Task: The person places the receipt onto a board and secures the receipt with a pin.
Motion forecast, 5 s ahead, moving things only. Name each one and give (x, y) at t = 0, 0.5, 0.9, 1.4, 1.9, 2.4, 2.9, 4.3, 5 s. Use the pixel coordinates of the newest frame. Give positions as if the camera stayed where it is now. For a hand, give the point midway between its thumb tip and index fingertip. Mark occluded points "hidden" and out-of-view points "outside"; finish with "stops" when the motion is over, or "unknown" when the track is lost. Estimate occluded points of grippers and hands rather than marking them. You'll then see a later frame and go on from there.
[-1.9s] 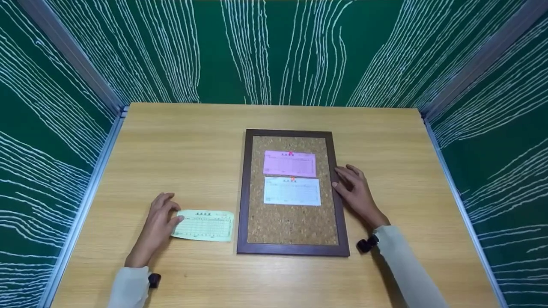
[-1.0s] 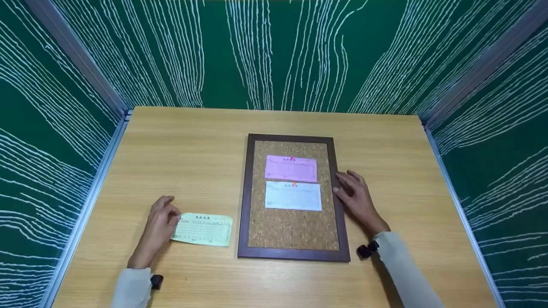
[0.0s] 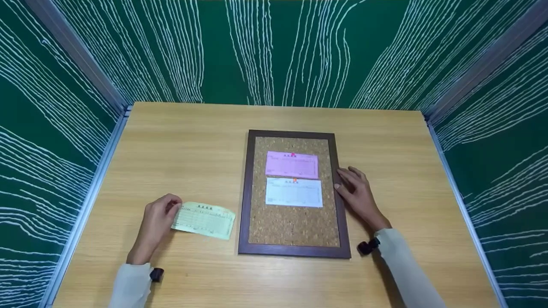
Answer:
light green receipt: (204, 220) (205, 216) (205, 211) (206, 208) (208, 205) (211, 203) (217, 201) (230, 202) (237, 203)
left hand: (192, 201) (191, 200) (190, 198) (190, 196) (192, 194) (194, 192) (200, 190) (214, 190) (221, 189)
right hand: (347, 175) (347, 176) (347, 176) (347, 175) (348, 176) (348, 176) (348, 176) (347, 178) (340, 183)

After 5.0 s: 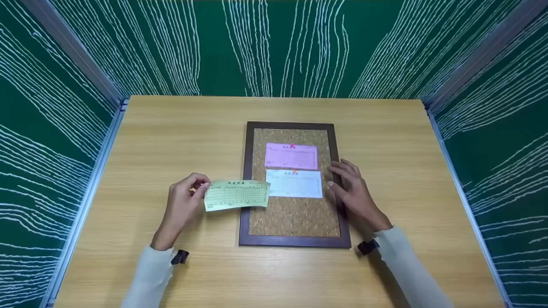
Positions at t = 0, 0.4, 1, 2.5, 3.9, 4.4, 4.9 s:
light green receipt: (237, 195) (244, 194) (254, 193) (276, 194) (291, 201) (293, 204) (295, 205)
left hand: (221, 182) (228, 181) (237, 180) (259, 179) (275, 186) (277, 190) (277, 190)
right hand: (340, 174) (329, 182) (319, 192) (308, 197) (325, 208) (330, 215) (332, 217)

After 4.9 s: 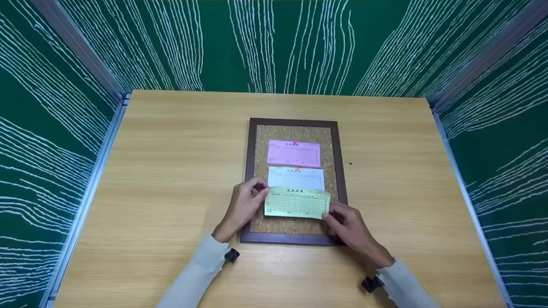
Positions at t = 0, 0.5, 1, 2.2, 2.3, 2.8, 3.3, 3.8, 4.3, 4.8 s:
right hand: (334, 215) (337, 220) (336, 223) (338, 226) (337, 226) (336, 223) (337, 223) (337, 223) (336, 222) (340, 216)

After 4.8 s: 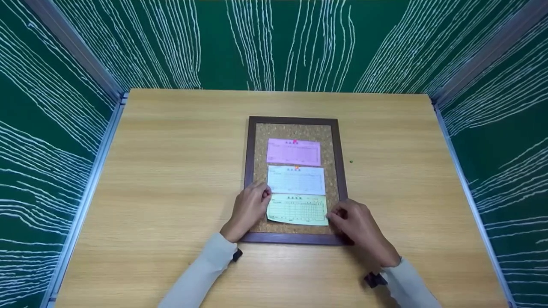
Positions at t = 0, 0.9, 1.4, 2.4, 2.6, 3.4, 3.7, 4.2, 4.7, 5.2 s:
left hand: (281, 193) (281, 194) (282, 197) (281, 203) stops
right hand: (340, 215) (355, 196) (362, 182) (369, 166) (369, 162) (366, 160) stops

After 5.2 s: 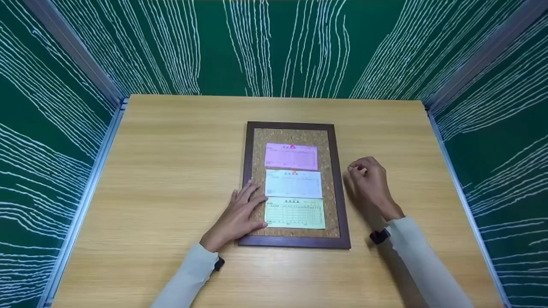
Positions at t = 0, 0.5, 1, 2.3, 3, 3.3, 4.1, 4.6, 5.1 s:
small dark push pin: (348, 169) (341, 171) (330, 178) (310, 189) (300, 194) (296, 196) (292, 199) stops
right hand: (361, 167) (353, 171) (342, 177) (320, 190) (311, 194) (307, 195) (302, 199) stops

